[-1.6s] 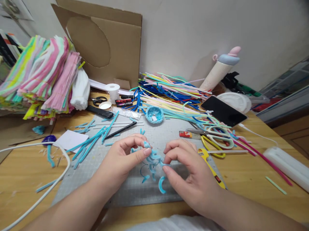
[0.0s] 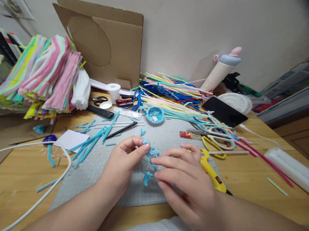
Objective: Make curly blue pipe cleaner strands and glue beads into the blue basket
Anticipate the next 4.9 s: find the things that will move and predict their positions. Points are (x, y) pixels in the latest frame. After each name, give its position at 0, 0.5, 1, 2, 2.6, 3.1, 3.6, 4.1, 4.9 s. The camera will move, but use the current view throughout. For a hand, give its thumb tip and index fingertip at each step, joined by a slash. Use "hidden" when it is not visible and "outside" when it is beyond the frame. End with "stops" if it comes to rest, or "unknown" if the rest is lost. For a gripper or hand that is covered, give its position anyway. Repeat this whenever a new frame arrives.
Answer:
bunch of curly blue pipe cleaner strands: (151, 163) (151, 162) (154, 165) (155, 166) (155, 168) (160, 171) (157, 173) (159, 177) (153, 169)
left hand: (150, 145)/(145, 147) (150, 145)/(146, 148) (151, 145)/(145, 149) (155, 151)/(148, 154) (155, 151)/(148, 155) (158, 154)/(153, 158) (161, 156)/(161, 157) (163, 159)/(162, 159) (154, 154)/(152, 157)
right hand: (164, 180)/(155, 182) (163, 181)/(156, 183) (170, 173)/(167, 174) (163, 162)/(163, 166) (163, 163)/(163, 169) (173, 160)/(169, 160) (166, 162)/(165, 163) (167, 165)/(164, 166) (216, 142)/(217, 152)

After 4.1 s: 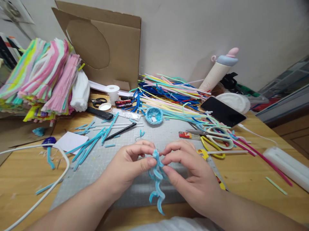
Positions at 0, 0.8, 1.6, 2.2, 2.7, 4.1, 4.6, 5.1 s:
bunch of curly blue pipe cleaner strands: (157, 178) (151, 170) (148, 167) (151, 170) (154, 171) stops
yellow hot glue gun: (205, 159) (205, 159) (235, 159) (201, 160) (203, 164) stops
left hand: (161, 160)/(161, 159) (152, 155)/(151, 158) (148, 146)/(147, 149) (150, 149)/(148, 150) (154, 152)/(151, 154) stops
right hand: (166, 165)/(163, 167) (214, 142)/(215, 152) (242, 154)/(221, 166) (195, 173)/(184, 169) (200, 169)/(192, 174) (198, 169)/(195, 172) unknown

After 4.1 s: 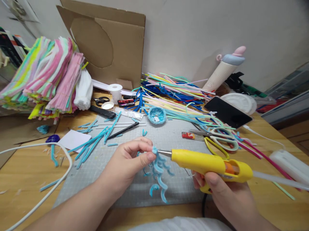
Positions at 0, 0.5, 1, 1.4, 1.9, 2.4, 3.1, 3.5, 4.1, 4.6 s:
bunch of curly blue pipe cleaner strands: (159, 172) (159, 172) (158, 172) (158, 171) (158, 169) (158, 170) (156, 169) (153, 164) (129, 142) (133, 155)
yellow hot glue gun: (210, 167) (210, 167) (210, 167) (209, 167) (208, 168) (209, 167) (207, 168) (209, 167) (197, 167) (183, 165)
left hand: (159, 154)/(156, 156) (159, 154)/(156, 156) (158, 154)/(154, 155) (157, 152)/(153, 154) (156, 151)/(152, 153) (158, 152)/(153, 153) (156, 150)/(151, 151) (152, 147)/(149, 148) (123, 123)/(122, 124) (134, 133)/(132, 135)

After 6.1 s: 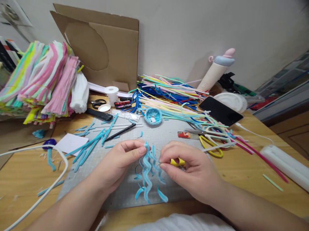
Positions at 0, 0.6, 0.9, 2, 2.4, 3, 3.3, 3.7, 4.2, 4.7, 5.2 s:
bunch of curly blue pipe cleaner strands: (147, 172) (149, 175) (149, 174) (152, 174) (153, 175) (153, 175) (153, 175) (152, 175) (152, 176) (152, 178) (152, 179)
left hand: (151, 148)/(148, 151) (153, 151)/(150, 156) (152, 152)/(151, 155) (154, 154)/(152, 158) stops
right hand: (162, 164)/(162, 170) (160, 163)/(160, 170) (160, 163)/(159, 169) (159, 164)/(161, 172) (159, 164)/(160, 166) (159, 163)/(159, 170) (158, 163)/(158, 167) (159, 163)/(159, 169) (160, 167)/(155, 165) (161, 164)/(155, 162) (159, 166)/(153, 162)

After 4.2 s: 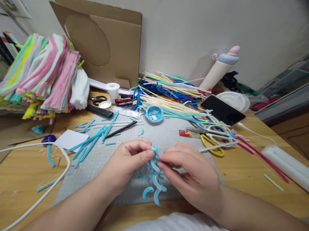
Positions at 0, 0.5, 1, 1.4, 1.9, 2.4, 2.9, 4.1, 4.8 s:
bunch of curly blue pipe cleaner strands: (154, 173) (154, 175) (154, 176) (154, 176) (153, 175) (150, 173) (151, 171) (155, 160) (149, 153)
left hand: (158, 152)/(153, 156) (157, 151)/(154, 154) (157, 152)/(154, 155) (157, 151)/(155, 154) (157, 151)/(155, 155) (155, 149)/(156, 153) (155, 151)/(158, 156) (153, 147)/(158, 148) (145, 137)/(147, 136)
right hand: (162, 165)/(158, 162) (163, 162)/(157, 160) (161, 163)/(156, 159) (161, 164)/(156, 160) (162, 164)/(155, 160) (164, 166)/(156, 159) (163, 166)/(157, 159) (172, 150)/(166, 151) (160, 161)/(159, 163)

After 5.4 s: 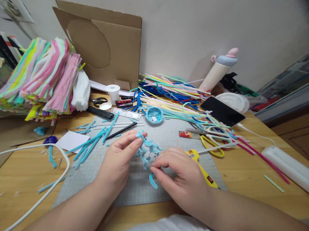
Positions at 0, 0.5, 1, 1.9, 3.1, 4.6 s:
bunch of curly blue pipe cleaner strands: (148, 155) (152, 159) (152, 163) (150, 163) (153, 167) (159, 173)
left hand: (144, 138)/(143, 136) (147, 143)/(149, 142) (145, 144)/(150, 145) (149, 147)/(153, 142) (155, 149)/(154, 151) (155, 154)/(154, 156)
right hand: (156, 167)/(154, 175) (171, 168)/(164, 169) (167, 160)/(167, 164) (161, 173)/(151, 161) (159, 165)/(158, 163) (164, 164)/(164, 165)

